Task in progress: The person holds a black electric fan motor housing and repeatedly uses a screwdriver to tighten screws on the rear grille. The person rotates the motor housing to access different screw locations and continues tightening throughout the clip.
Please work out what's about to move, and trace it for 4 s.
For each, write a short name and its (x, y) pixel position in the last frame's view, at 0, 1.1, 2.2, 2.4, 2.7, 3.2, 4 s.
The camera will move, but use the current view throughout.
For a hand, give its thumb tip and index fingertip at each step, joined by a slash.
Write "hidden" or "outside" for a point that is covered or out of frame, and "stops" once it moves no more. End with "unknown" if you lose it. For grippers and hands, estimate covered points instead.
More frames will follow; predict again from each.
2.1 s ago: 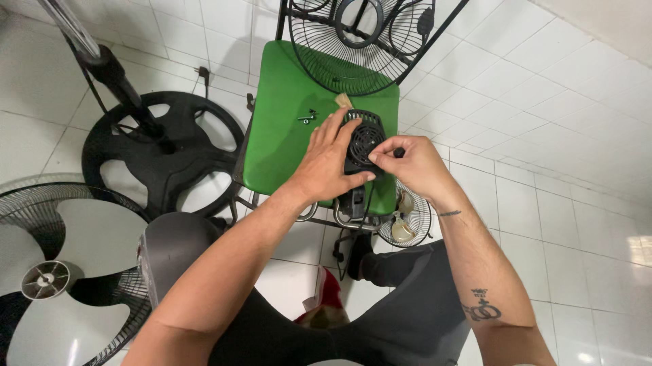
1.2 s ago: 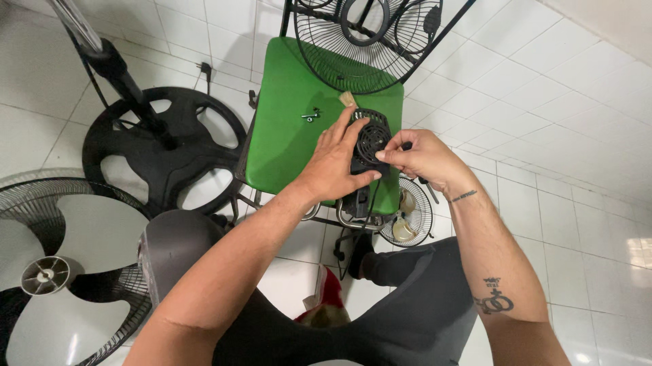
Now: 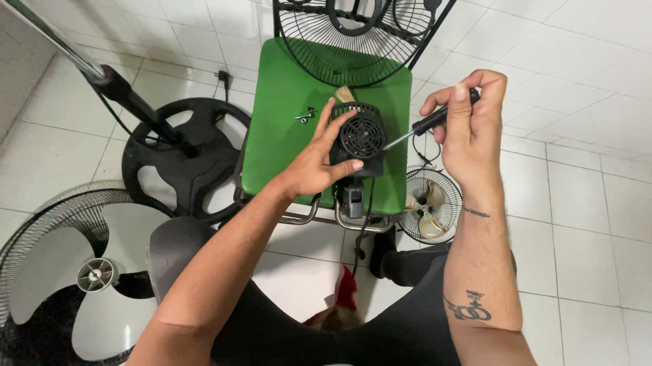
black-handled screwdriver: (430, 121) (399, 128) (392, 112) (384, 117) (378, 118) (375, 131) (371, 138)
left hand: (358, 166)/(355, 112) (358, 167)/(364, 145) (362, 166)/(368, 143) (363, 167)/(367, 145) (361, 165)/(366, 143) stops
right hand: (461, 85)/(462, 87) (397, 133)/(411, 101) (377, 126)/(381, 90) (371, 119)/(370, 90) (389, 123)/(364, 102) (371, 142)/(387, 121) (393, 139)/(388, 122)

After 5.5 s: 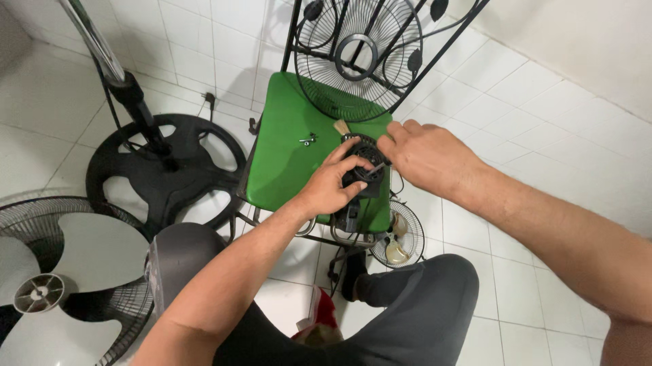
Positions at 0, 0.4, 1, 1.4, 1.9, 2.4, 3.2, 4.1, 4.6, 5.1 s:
black-handled screwdriver: (381, 166) (380, 168) (378, 167) (376, 167) (377, 166) (378, 168) (379, 169) (381, 171) (412, 114) (340, 106)
left hand: (363, 188)/(370, 170) (362, 188)/(369, 169) (362, 187)/(369, 167) (363, 185)/(369, 166) (363, 183)/(370, 164) (364, 184)/(364, 154) (370, 188)/(359, 138) (372, 186)/(358, 140) (360, 167)/(350, 120) (292, 107)/(292, 97)
right hand: (398, 166)/(397, 148) (393, 171)/(398, 153) (390, 170)/(400, 157) (394, 162)/(400, 155) (390, 166)/(404, 159) (391, 168)/(399, 155) (406, 170)/(400, 161) (389, 177)/(392, 176) (400, 118)/(407, 116) (337, 112)/(340, 108)

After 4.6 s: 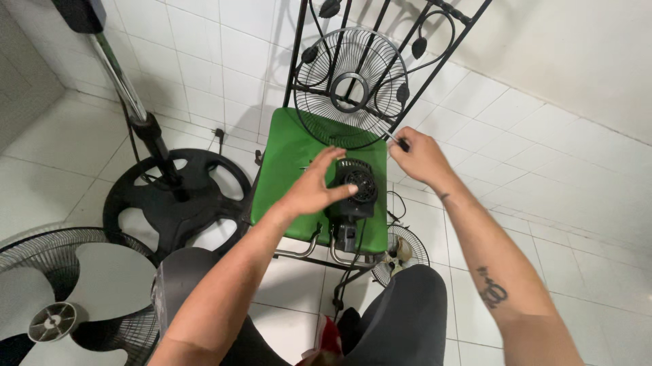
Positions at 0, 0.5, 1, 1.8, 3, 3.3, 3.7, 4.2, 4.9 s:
black-handled screwdriver: (399, 141) (336, 138) (329, 144) (381, 161) (375, 170) (371, 168) (369, 170) (374, 169) (377, 170)
left hand: (354, 190)/(344, 149) (293, 140)/(292, 131) (302, 140)/(302, 134) (360, 171)/(362, 158) (348, 188)/(352, 178) (346, 186)/(345, 186) (332, 193)/(334, 191) (335, 193)/(332, 191) (337, 195)/(335, 185)
right hand: (389, 146)/(395, 144) (334, 144)/(337, 141) (331, 149)/(329, 142) (368, 164)/(366, 168) (363, 170)/(360, 174) (361, 171)/(358, 176) (358, 172)/(355, 175) (361, 171)/(358, 173) (363, 170)/(360, 173)

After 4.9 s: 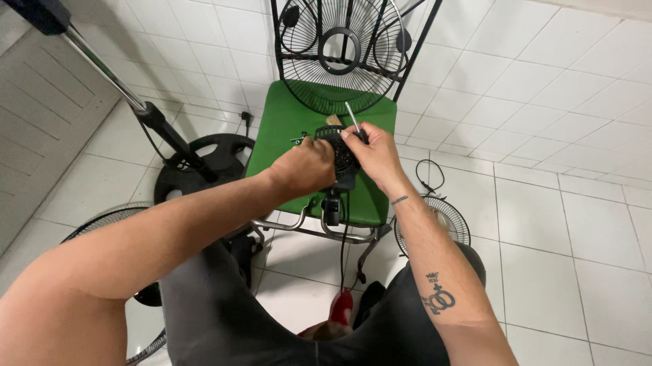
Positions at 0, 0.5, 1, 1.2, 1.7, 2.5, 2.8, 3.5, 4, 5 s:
black-handled screwdriver: (361, 132) (360, 131) (359, 120) (363, 114) (347, 134) (346, 134) (345, 134) (339, 132) (315, 122) (314, 118)
left hand: (316, 165)/(313, 154) (327, 157)/(327, 148) (326, 155)/(325, 148) (327, 157)/(326, 147) (325, 162)/(325, 149) (323, 160)/(324, 147) (323, 160)/(324, 148) (322, 159)/(322, 146) (320, 158)/(323, 146) (329, 154)/(323, 147)
right hand: (344, 134)/(343, 137) (346, 132)/(344, 136) (364, 127)/(365, 106) (367, 113)/(386, 92) (348, 137)/(358, 111) (347, 137)/(358, 114) (346, 137)/(358, 114) (337, 134)/(350, 106) (309, 127)/(304, 97) (303, 130)/(305, 101)

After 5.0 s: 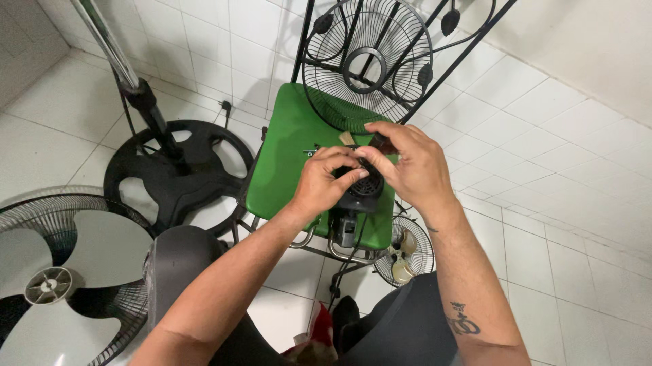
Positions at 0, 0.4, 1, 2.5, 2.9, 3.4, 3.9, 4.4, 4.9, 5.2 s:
black-handled screwdriver: (375, 142) (379, 148) (392, 152) (385, 149) (380, 152) (382, 151) (378, 152) (371, 147) (381, 148) (382, 143)
left hand: (364, 176)/(359, 167) (363, 176)/(365, 170) (362, 173)/(362, 167) (367, 177)/(362, 161) (364, 173)/(364, 168) (363, 174)/(363, 164) (365, 174)/(364, 163) (364, 171)/(356, 168) (372, 203)/(367, 146) (374, 200)/(366, 152)
right hand: (360, 152)/(369, 124) (379, 148)/(376, 128) (385, 155)/(375, 123) (365, 154)/(381, 136) (383, 149)/(377, 126) (376, 156)/(372, 127) (368, 161)/(364, 138) (371, 154)/(364, 135) (379, 155)/(374, 137) (378, 147)/(377, 129)

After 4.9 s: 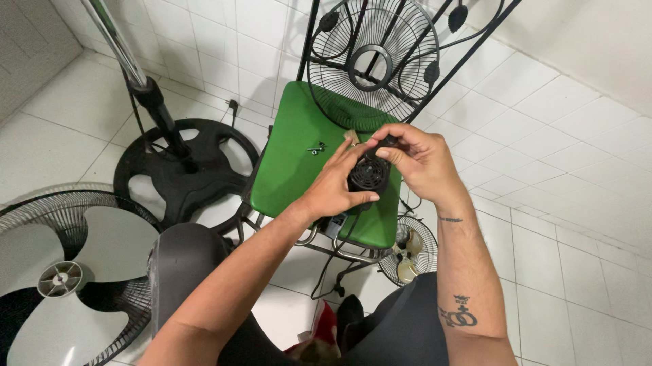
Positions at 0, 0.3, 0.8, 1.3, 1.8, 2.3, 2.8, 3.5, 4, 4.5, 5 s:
black-handled screwdriver: (384, 145) (384, 140) (387, 138) (378, 110) (354, 118) (350, 120) (355, 122) (359, 103) (424, 162) (412, 175) (409, 176)
small metal screw: hidden hidden hidden hidden hidden hidden hidden hidden (394, 168) (381, 179) (378, 177)
left hand: (375, 201)/(370, 144) (377, 198)/(369, 150) (383, 191)/(360, 150) (353, 156)/(335, 124) (319, 125)/(309, 104) (323, 130)/(319, 115) (323, 129)/(322, 116) (322, 130)/(324, 117) (370, 193)/(372, 153) (371, 206)/(375, 157) (373, 204)/(374, 156)
right hand: (381, 153)/(377, 135) (380, 144)/(379, 126) (376, 140)/(377, 122) (367, 112)/(370, 107) (347, 122)/(350, 117) (346, 124)/(349, 119) (348, 129)/(350, 127) (350, 111)/(353, 105) (399, 167)/(403, 166) (388, 183)/(384, 181) (384, 180)/(382, 178)

